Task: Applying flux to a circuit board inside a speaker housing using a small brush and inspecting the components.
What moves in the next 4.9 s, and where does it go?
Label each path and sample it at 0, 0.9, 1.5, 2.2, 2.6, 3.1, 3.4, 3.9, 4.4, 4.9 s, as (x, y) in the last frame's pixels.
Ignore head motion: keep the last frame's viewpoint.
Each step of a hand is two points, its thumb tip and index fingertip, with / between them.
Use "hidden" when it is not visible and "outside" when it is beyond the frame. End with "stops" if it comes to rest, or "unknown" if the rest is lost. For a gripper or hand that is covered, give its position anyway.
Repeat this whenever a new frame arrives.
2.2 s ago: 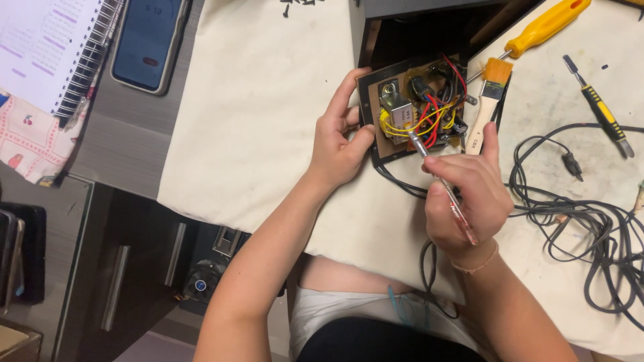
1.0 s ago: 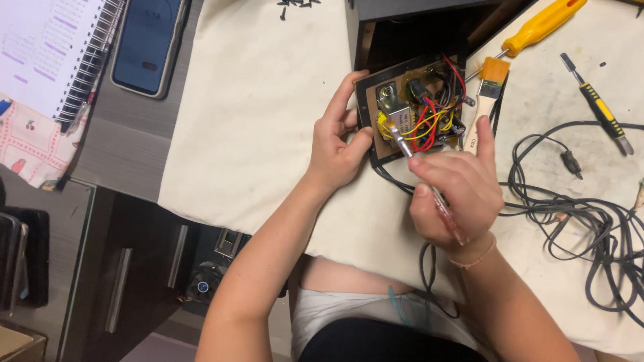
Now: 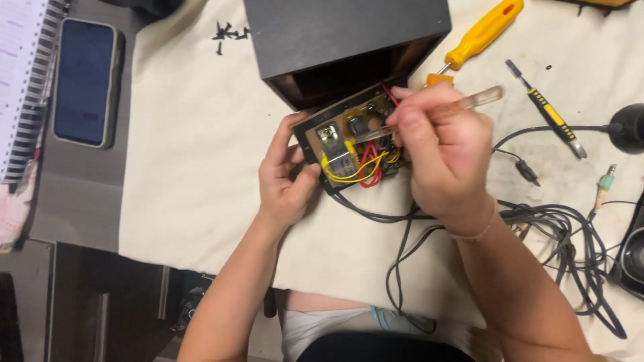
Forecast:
small clear-handled brush: (428, 116) (431, 112) (396, 128) (387, 228) (380, 232) (373, 232) (368, 232) (367, 226) (374, 215) (382, 216)
left hand: (315, 163)/(304, 117) (317, 162)/(302, 117) (315, 161)/(301, 109) (315, 161)/(301, 107) (318, 159)/(303, 108) stops
right hand: (412, 110)/(393, 121) (408, 107)/(394, 123) (376, 127)/(375, 142) (391, 230)/(375, 226) (379, 232)/(365, 221) (375, 230)/(359, 224) (368, 232)/(355, 224) (366, 243)/(353, 218) (372, 224)/(358, 207) (377, 225)/(364, 208)

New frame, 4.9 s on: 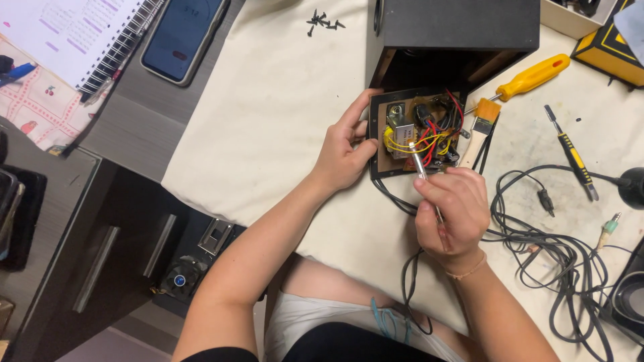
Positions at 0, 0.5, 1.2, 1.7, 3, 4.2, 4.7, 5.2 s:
small clear-handled brush: (430, 193) (420, 180) (429, 184) (434, 194) (445, 203) (447, 208) (462, 196) (448, 190)
left hand: (370, 142)/(376, 91) (371, 143)/(377, 91) (371, 143)/(376, 93) (367, 143)/(374, 95) (369, 143)/(376, 94) (367, 139)/(373, 95) (370, 125)/(373, 93) (371, 125)/(371, 95)
right hand: (423, 199)/(414, 183) (415, 189)/(405, 173) (422, 192)/(413, 177) (428, 202)/(418, 191) (444, 201)/(432, 193) (443, 204)/(431, 195) (438, 204)/(444, 190) (433, 200)/(424, 174)

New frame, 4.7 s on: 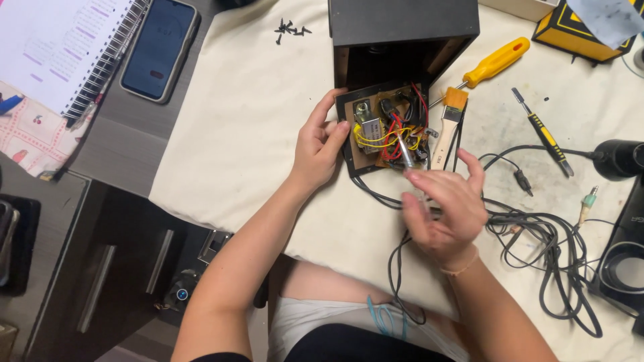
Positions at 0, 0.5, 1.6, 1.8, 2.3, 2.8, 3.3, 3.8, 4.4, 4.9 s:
small clear-handled brush: (418, 182) (402, 178) (463, 178) (450, 134) (438, 92) (426, 95) (465, 88) (503, 165) (532, 147) (532, 147)
speaker back panel with transformer: (382, 129) (379, 129) (384, 128) (381, 129) (380, 126) (378, 127) (379, 126) (379, 141) stops
orange and green circuit board: (411, 151) (411, 151) (411, 151) (411, 151) (411, 151) (411, 151) (411, 151) (411, 151) (405, 168) (419, 154)
left hand: (342, 125)/(341, 94) (341, 125)/(339, 96) (346, 125)/(345, 95) (344, 127)/(344, 96) (343, 125)/(344, 97) (343, 125)/(344, 97) (344, 124)/(345, 96) (348, 120)/(354, 95) (390, 155)/(391, 121) (354, 129)/(367, 102)
right hand: (404, 193)/(407, 179) (400, 189)/(388, 166) (439, 130)/(459, 151) (417, 98)/(415, 89) (387, 106)/(384, 113) (380, 110)/(376, 121) (417, 95)/(417, 101) (487, 174)/(510, 189) (408, 195)/(423, 149) (427, 182)/(439, 129)

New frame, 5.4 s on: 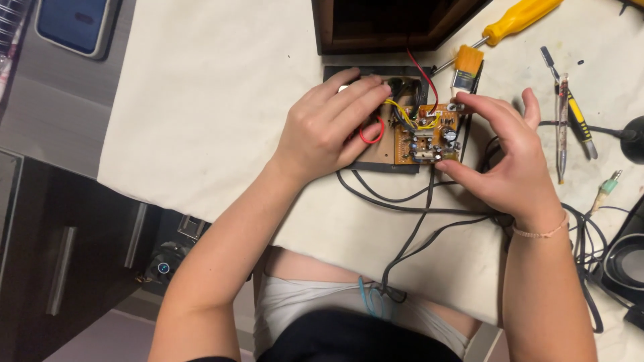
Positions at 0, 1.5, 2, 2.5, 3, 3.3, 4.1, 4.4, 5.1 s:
orange and green circuit board: (428, 135) (440, 136) (447, 114) (452, 121) (459, 120) (462, 121) (467, 109) (466, 109) (471, 112)
left hand: (377, 120)/(385, 90) (358, 103)/(381, 104) (364, 114)/(382, 101) (359, 111)/(383, 104) (361, 112)/(383, 105) (362, 113)/(384, 105) (362, 113)/(384, 105) (364, 114)/(380, 112) (364, 112)/(379, 110)
right hand: (436, 167)/(458, 100) (500, 108)/(488, 161) (521, 69)/(469, 151) (511, 75)/(470, 166) (513, 75)/(456, 160) (517, 73)/(461, 158) (513, 76)/(471, 154) (511, 71)/(455, 123) (515, 66)/(459, 136)

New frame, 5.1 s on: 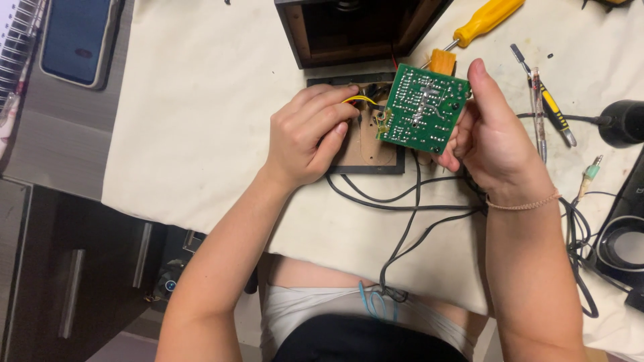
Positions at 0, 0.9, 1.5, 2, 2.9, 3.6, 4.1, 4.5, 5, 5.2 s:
orange and green circuit board: (425, 110) (418, 123) (421, 117) (420, 114) (419, 119) (418, 118) (387, 154) (385, 149) (384, 144) (384, 143)
right hand: (476, 65)/(433, 133) (469, 79)/(429, 156) (471, 72)/(445, 153) (472, 71)/(441, 140) (468, 74)/(427, 144) (468, 74)/(425, 145) (407, 193)/(400, 126) (401, 188)/(402, 119) (401, 178)/(400, 113) (401, 178)/(400, 115)

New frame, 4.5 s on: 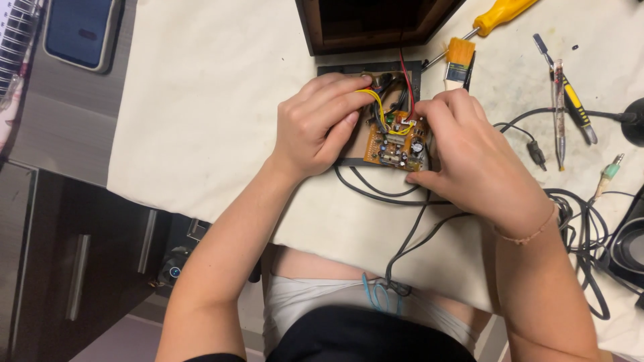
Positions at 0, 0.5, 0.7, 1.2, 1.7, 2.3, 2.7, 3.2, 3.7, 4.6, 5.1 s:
orange and green circuit board: (396, 142) (395, 136) (396, 136) (396, 135) (395, 131) (397, 131) (389, 130) (387, 132) (386, 127) (381, 132) (380, 133)
left hand: (351, 108)/(371, 97) (346, 106)/(367, 99) (345, 105)/(366, 99) (344, 104)/(365, 97) (333, 105)/(361, 90) (344, 109)/(339, 104) (347, 112)/(336, 61) (345, 106)/(335, 52) (343, 104)/(338, 53) (350, 113)/(365, 66) (384, 143)/(381, 70)
right hand: (411, 183)/(416, 110) (412, 172)/(414, 105) (412, 172)/(414, 107) (409, 170)/(409, 109) (414, 153)/(412, 87) (416, 154)/(404, 102) (405, 154)/(391, 103) (395, 169)/(388, 104) (389, 150)/(393, 97) (380, 154)/(388, 112) (375, 155)/(387, 114)

